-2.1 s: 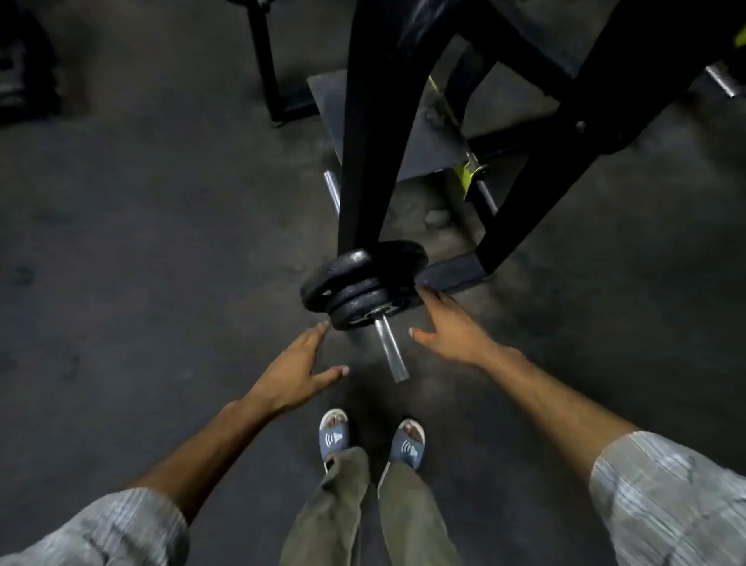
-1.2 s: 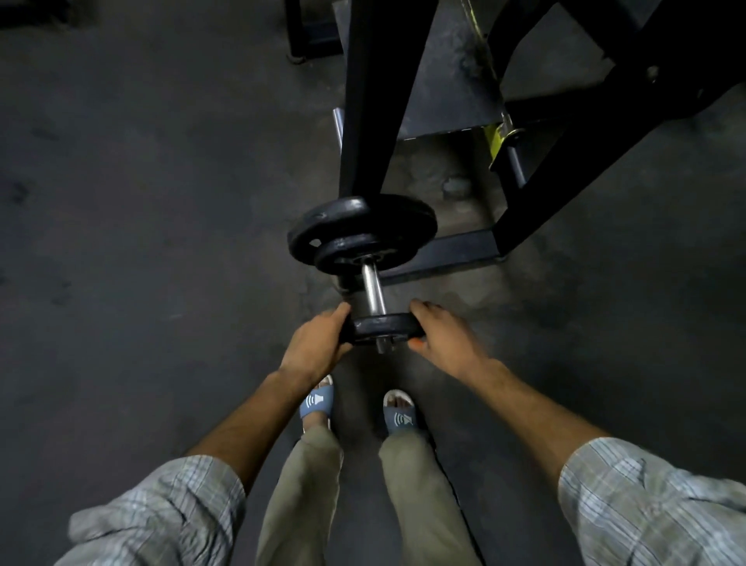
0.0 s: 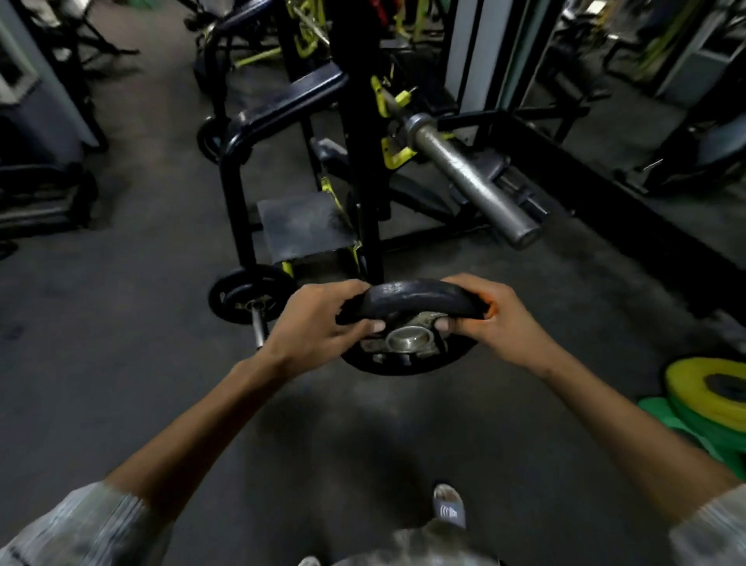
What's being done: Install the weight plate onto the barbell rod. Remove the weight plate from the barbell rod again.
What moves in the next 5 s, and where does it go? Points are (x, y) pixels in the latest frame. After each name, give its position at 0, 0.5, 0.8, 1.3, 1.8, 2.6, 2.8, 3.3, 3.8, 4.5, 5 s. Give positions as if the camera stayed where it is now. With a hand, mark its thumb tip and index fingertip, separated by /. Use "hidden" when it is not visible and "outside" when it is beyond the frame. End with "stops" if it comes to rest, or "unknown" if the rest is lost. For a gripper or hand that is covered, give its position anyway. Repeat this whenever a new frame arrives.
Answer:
small black weight plate: (410, 328) (559, 252) (555, 229) (524, 214) (472, 173) (426, 128) stops
left hand: (383, 321)/(379, 298) (532, 246)/(522, 223) (534, 215)/(519, 195) (502, 219)/(491, 178) (440, 197)/(435, 145) (403, 143)/(395, 99) (419, 133)/(392, 102) (324, 242)/(300, 206) (249, 311)/(236, 300) (233, 306)/(221, 293) (235, 317)/(228, 310)
right hand: (438, 326)/(434, 291) (575, 244)/(569, 214) (568, 218)/(561, 189) (540, 211)/(544, 165) (491, 174)/(498, 131) (451, 137)/(449, 98) (453, 110)/(463, 71) (365, 215)/(353, 173) (282, 290)/(284, 275) (268, 300)/(270, 283) (271, 310)/(272, 300)

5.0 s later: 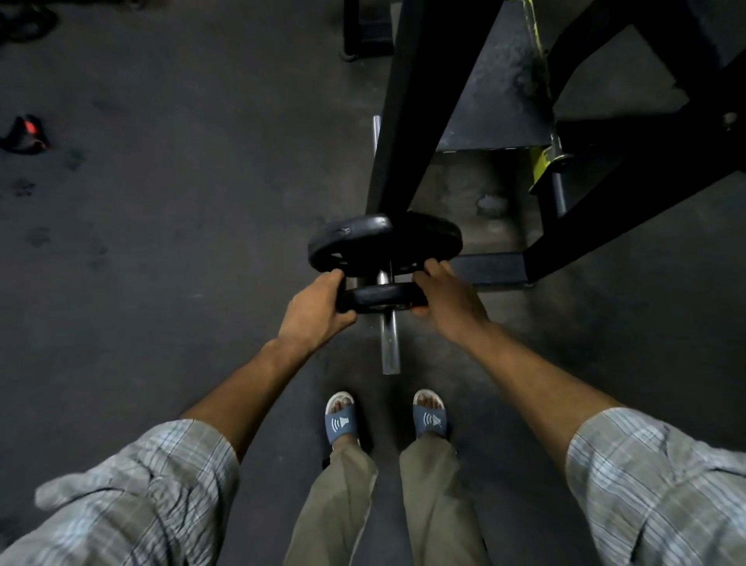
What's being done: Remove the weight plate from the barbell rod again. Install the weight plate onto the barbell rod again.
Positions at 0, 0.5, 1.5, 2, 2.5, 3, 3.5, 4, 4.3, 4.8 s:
small black weight plate: (384, 298) (394, 405) outside hidden hidden outside outside outside outside outside
left hand: (353, 315)/(341, 296) (356, 433)/(348, 417) unknown
right hand: (415, 311)/(418, 286) (434, 424)/(430, 400) unknown

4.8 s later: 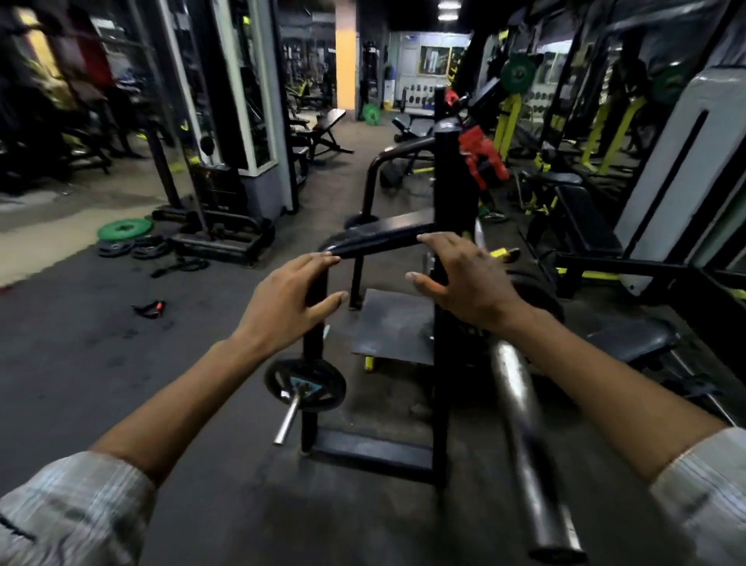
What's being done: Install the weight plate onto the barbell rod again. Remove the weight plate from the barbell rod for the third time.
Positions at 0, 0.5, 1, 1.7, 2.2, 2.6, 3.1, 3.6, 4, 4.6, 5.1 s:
left hand: (345, 295)/(338, 258) (130, 384)/(144, 339) (155, 323)/(162, 307) (181, 219)/(189, 213) (234, 188)/(241, 187) (271, 173)/(279, 176) (317, 162)/(328, 166) (361, 166)/(373, 173) (376, 176)/(384, 187) (375, 199)/(378, 207) (373, 218)/(376, 222)
right hand: (409, 275)/(422, 238) (198, 374)/(216, 329) (199, 318)/(216, 298) (212, 223)/(225, 216) (255, 194)/(265, 190) (284, 182)/(294, 180) (320, 171)/(332, 172) (358, 173)/(368, 177) (368, 181)/(373, 187) (361, 198)/(358, 203) (358, 216)/(355, 217)

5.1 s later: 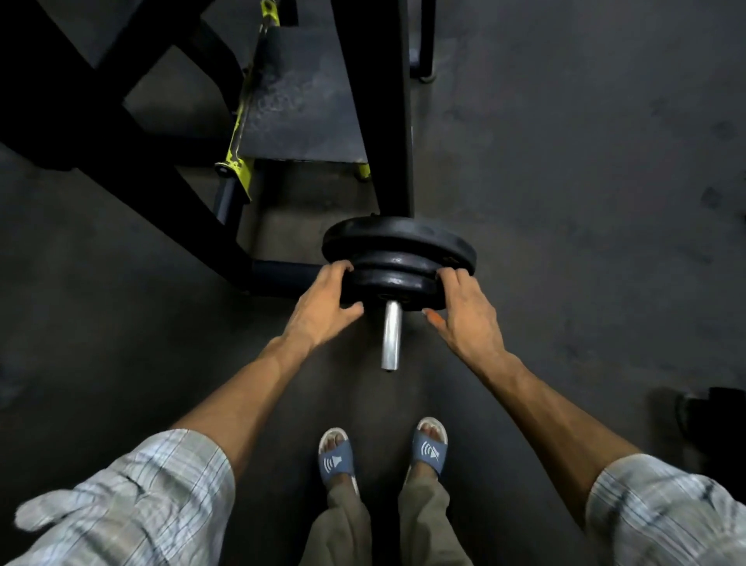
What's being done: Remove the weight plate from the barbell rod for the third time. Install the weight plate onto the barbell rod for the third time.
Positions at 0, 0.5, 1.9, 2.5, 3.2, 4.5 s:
small black weight plate: (393, 286) (390, 355) hidden hidden hidden outside
left hand: (361, 305)/(350, 268) (355, 365)/(351, 339) unknown
right hand: (426, 316)/(438, 282) (421, 383)/(429, 353) unknown

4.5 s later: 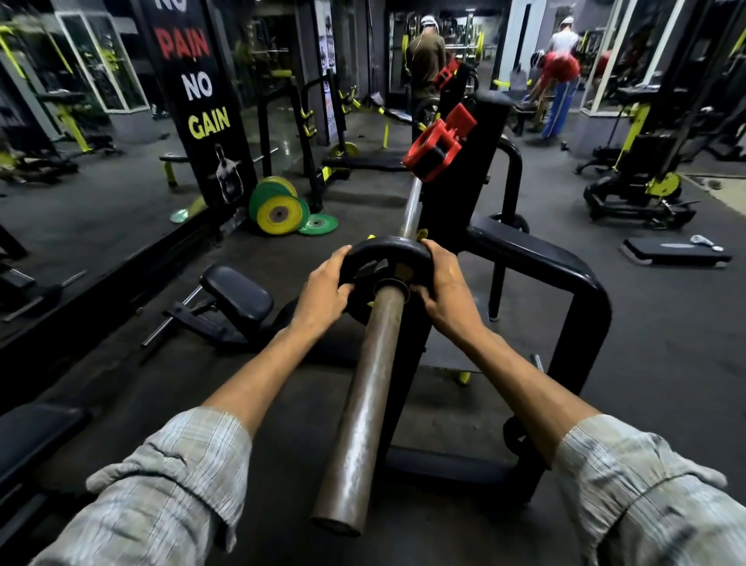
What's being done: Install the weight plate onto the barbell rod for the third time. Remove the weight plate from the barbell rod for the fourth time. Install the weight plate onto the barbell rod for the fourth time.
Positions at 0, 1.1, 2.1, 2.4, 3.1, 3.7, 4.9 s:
small black weight plate: (390, 274) (394, 255) stops
small black weight plate: (570, 446) (570, 446) (570, 446) (566, 443) (578, 503) outside (347, 545)
left hand: (347, 290)/(347, 249) outside/(634, 546) (564, 464)/(536, 435) (551, 460)/(529, 432) (563, 510)/(551, 492) outside outside/(248, 497)
right hand: (419, 291)/(428, 243) outside/(737, 563) (614, 473)/(611, 443) (603, 471)/(599, 438) (611, 515)/(606, 497) outside (382, 551)/(391, 527)

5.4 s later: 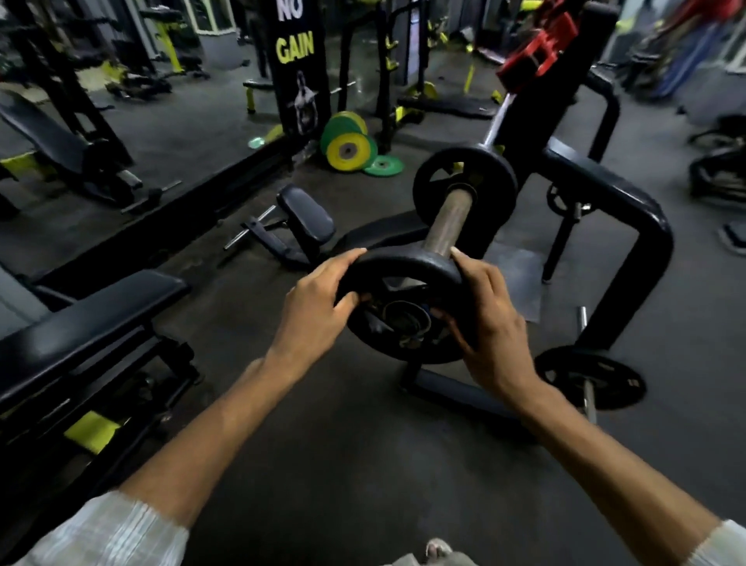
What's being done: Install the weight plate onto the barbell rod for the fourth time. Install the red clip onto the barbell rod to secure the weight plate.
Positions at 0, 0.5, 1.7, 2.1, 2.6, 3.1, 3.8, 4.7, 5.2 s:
small black weight plate: (406, 306) (421, 273) (460, 189) (455, 197) stops
red barbell clip: (536, 53) (536, 53) (536, 53) (536, 53) (538, 50) (518, 60) (407, 187) (403, 316) (443, 233)
left hand: (351, 295)/(362, 248) (364, 263)/(376, 217) (429, 190)/(424, 156) (459, 121)/(449, 100) (525, 20)/(526, 55) (512, 30)/(503, 52) (381, 172)/(393, 170) (371, 324)/(385, 285) (418, 243)/(415, 231)
right hand: (434, 306)/(454, 254) (450, 282)/(472, 226) (478, 197)/(500, 150) (508, 123)/(533, 90) (526, 50)/(574, 16) (524, 48)/(546, 27) (423, 173)/(428, 127) (414, 340)/(413, 284) (458, 254)/(472, 213)

